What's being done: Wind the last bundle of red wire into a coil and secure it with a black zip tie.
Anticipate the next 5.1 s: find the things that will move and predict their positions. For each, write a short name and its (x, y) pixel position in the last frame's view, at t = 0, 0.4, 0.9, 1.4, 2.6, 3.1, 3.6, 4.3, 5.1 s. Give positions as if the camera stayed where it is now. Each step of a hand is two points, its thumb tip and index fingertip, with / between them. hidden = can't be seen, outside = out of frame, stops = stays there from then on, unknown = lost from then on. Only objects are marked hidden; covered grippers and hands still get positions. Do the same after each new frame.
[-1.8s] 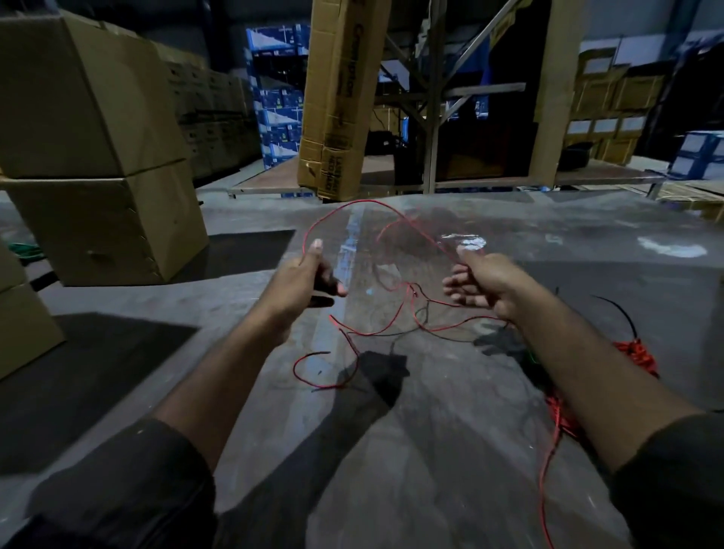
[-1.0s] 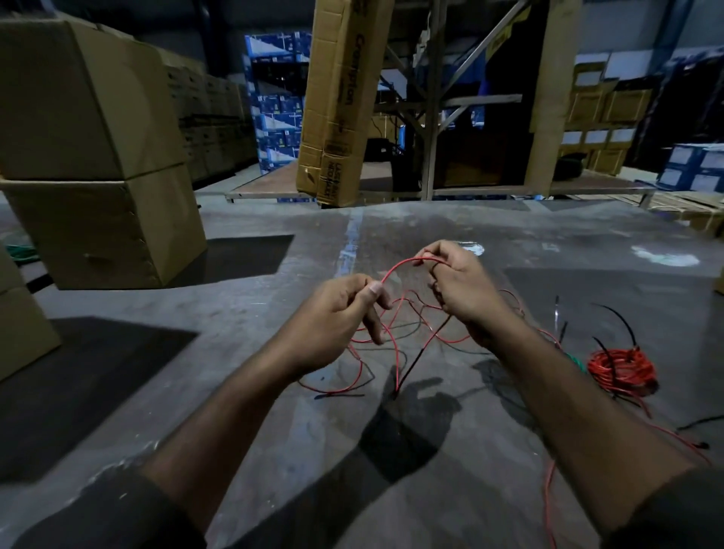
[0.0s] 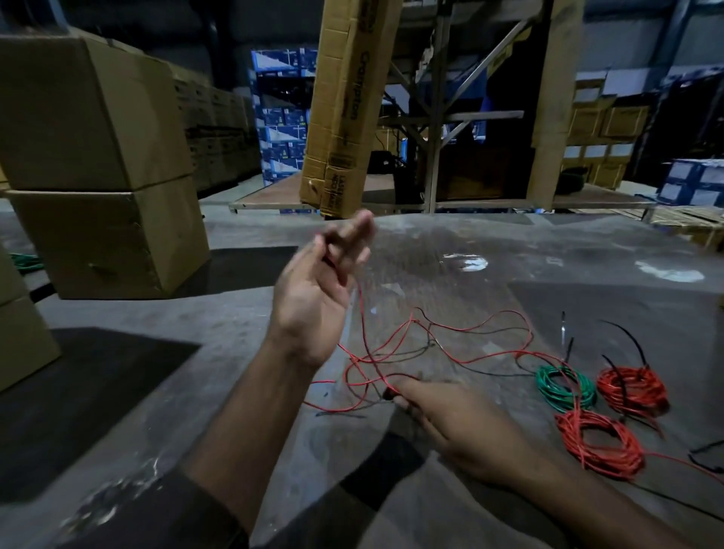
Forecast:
red wire: (379, 351) (399, 341) (407, 356) (389, 322) (357, 287) (348, 276) (373, 307) (318, 250) (356, 265)
left hand: (321, 241)/(350, 225) (385, 308)/(417, 323) (387, 341)/(377, 366) (300, 228)/(324, 216) (312, 249)/(341, 227) (348, 268)/(373, 281) (345, 270)/(373, 267) (314, 236)/(343, 230) (319, 240)/(327, 245)
right hand: (394, 400)/(392, 398) (432, 301)/(445, 321) (451, 279)/(480, 301) (411, 351)/(426, 369) (406, 357)/(418, 385) (396, 348)/(378, 346) (405, 333)/(419, 353) (381, 392)/(383, 398) (399, 334)/(414, 367)

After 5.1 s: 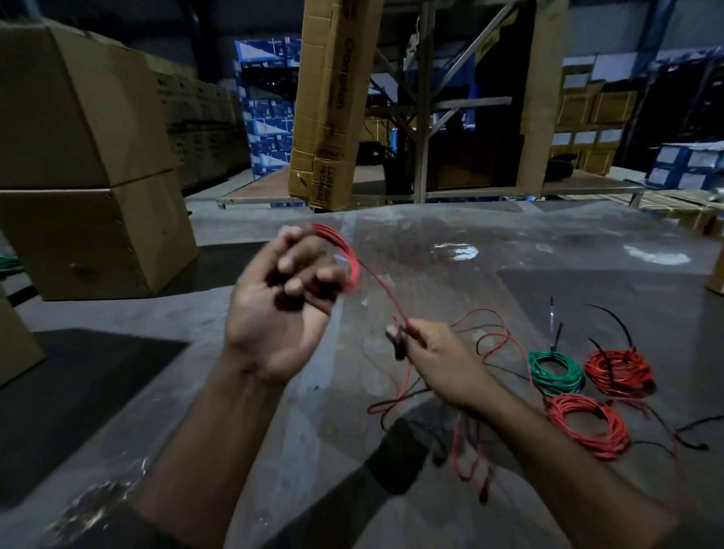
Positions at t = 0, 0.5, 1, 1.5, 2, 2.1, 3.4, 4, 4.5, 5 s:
red wire: (339, 256) (319, 286) (341, 282) (303, 264) (373, 300) (345, 280) (315, 261) (331, 309) (355, 308) (406, 356)
left hand: (300, 231)/(306, 236) (341, 289)/(362, 301) (307, 250)/(337, 245) (314, 250)/(357, 249) (344, 269)/(374, 283) (301, 244)/(315, 252) (305, 231)/(329, 215) (313, 267)/(335, 265) (357, 285)/(362, 276) (395, 327)/(395, 349)
right hand: (387, 325)/(402, 357) (403, 324)/(399, 342) (415, 295)/(423, 332) (368, 374)/(374, 386) (424, 282)/(435, 318) (407, 312)/(423, 346) (381, 388)/(396, 405) (414, 342)/(416, 363) (415, 307)/(410, 329) (431, 303)/(436, 328)

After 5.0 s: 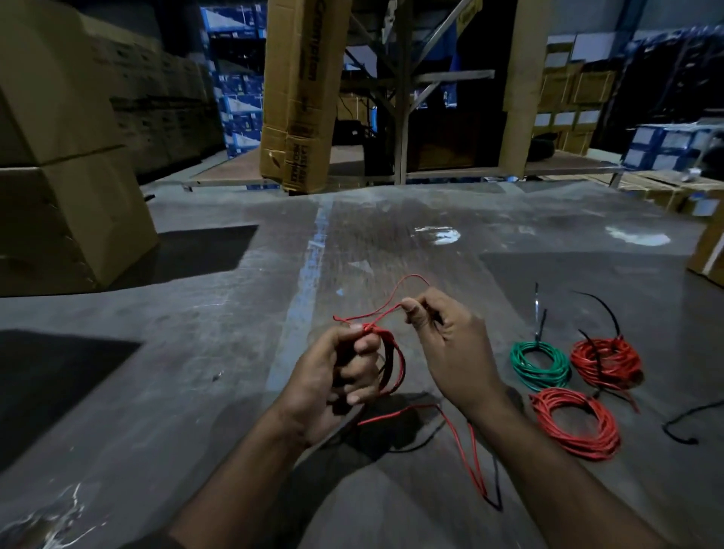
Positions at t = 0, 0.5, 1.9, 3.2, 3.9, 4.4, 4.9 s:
red wire: (380, 358) (303, 325) (283, 326) (334, 335) (335, 333) (375, 362) (329, 336)
left hand: (366, 325)/(367, 351) (272, 291)/(290, 300) (259, 297)/(273, 296) (308, 304)/(308, 332) (359, 323)/(355, 353) (361, 329)/(376, 351) (289, 294)/(363, 303)
right hand: (408, 296)/(414, 323) (369, 363)/(389, 373) (358, 399)/(371, 388) (375, 341)/(384, 357) (376, 334)/(374, 351) (411, 307)/(400, 325) (374, 389)/(367, 368)

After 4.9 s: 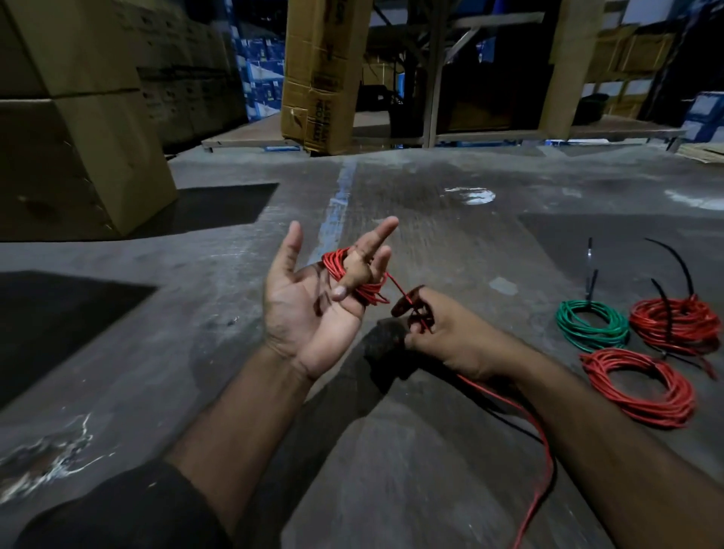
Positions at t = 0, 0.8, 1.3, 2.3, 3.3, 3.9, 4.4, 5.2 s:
red wire: (353, 276) (352, 274) (398, 300) (319, 262) (380, 297) (359, 282) (315, 258) (354, 271)
left hand: (310, 222)/(393, 239) (368, 241)/(385, 253) (425, 277)/(416, 320) (249, 211)/(323, 214) (421, 313)/(390, 327) (343, 248)/(330, 275) (248, 205)/(319, 211) (388, 284)/(379, 300)
right hand: (401, 339)/(394, 317) (394, 289)/(394, 303) (420, 282)/(427, 269) (392, 325)/(397, 331) (419, 299)/(431, 273) (414, 290)/(433, 302) (382, 340)/(391, 330) (430, 285)/(415, 274)

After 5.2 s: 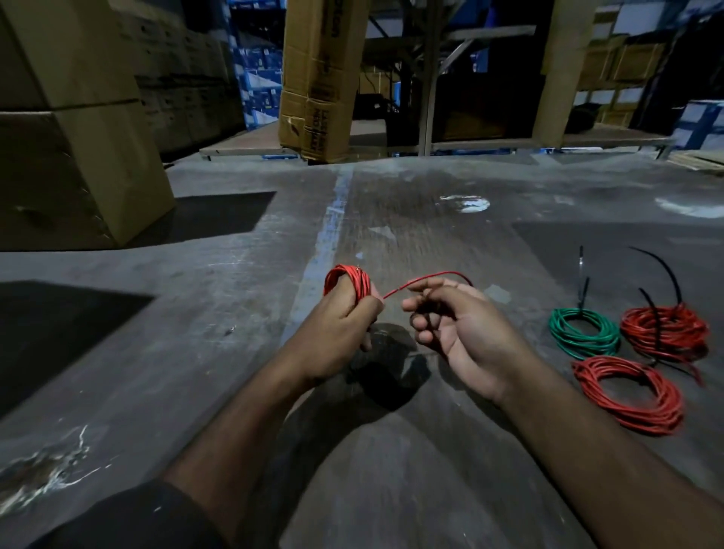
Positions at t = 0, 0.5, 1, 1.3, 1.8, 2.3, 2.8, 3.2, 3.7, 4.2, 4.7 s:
red wire: (350, 282) (355, 286) (386, 305) (396, 305) (342, 278) (348, 284) (386, 314) (386, 310) (418, 306) (430, 304) (435, 295)
left hand: (382, 294)/(374, 310) (383, 290)/(375, 309) (416, 304)/(411, 339) (375, 261)/(363, 295) (282, 226)/(357, 257) (347, 247)/(385, 303) (370, 257)/(417, 312) (367, 255)/(403, 310) (408, 289)/(429, 303) (422, 297)/(446, 301) (428, 281)/(451, 295)
right hand: (424, 294)/(409, 284) (444, 287)/(427, 247) (457, 262)/(441, 272) (443, 288)/(437, 297) (371, 340)/(374, 337) (378, 330)/(384, 315) (375, 309)/(388, 299) (394, 286)/(394, 298) (446, 260)/(443, 273) (454, 250)/(452, 260) (464, 233)/(456, 251)

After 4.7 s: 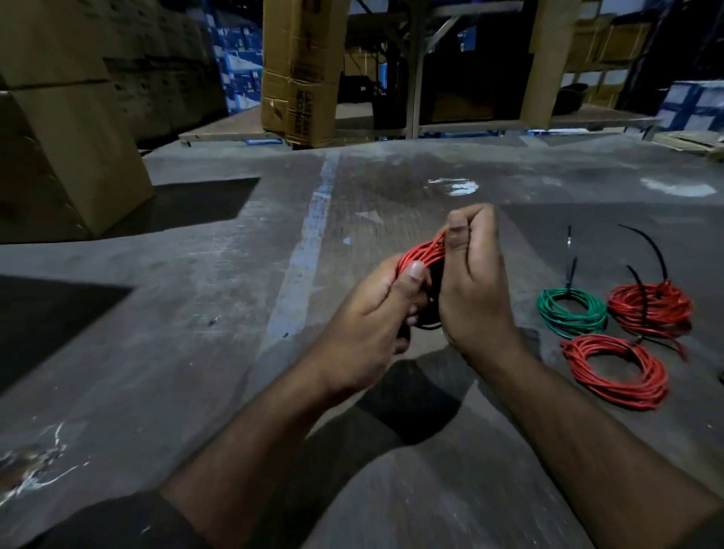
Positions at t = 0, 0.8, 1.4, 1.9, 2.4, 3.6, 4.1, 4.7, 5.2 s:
red wire: (423, 277) (408, 296) (407, 306) (380, 282) (377, 278) (384, 293) (382, 291) (396, 287) (402, 300)
left hand: (416, 262)/(439, 277) (407, 267)/(408, 266) (401, 288)/(413, 268) (377, 264)/(397, 259) (373, 267)/(396, 261) (376, 256)/(391, 276) (376, 257)/(379, 280) (386, 260)/(399, 276) (378, 261)/(380, 294)
right hand: (452, 212)/(444, 231) (437, 224)/(434, 244) (411, 257)/(392, 269) (407, 285)/(398, 272) (387, 290)/(388, 270) (403, 255)/(386, 244) (386, 272)/(381, 277) (407, 278)/(397, 277) (406, 286)/(402, 295)

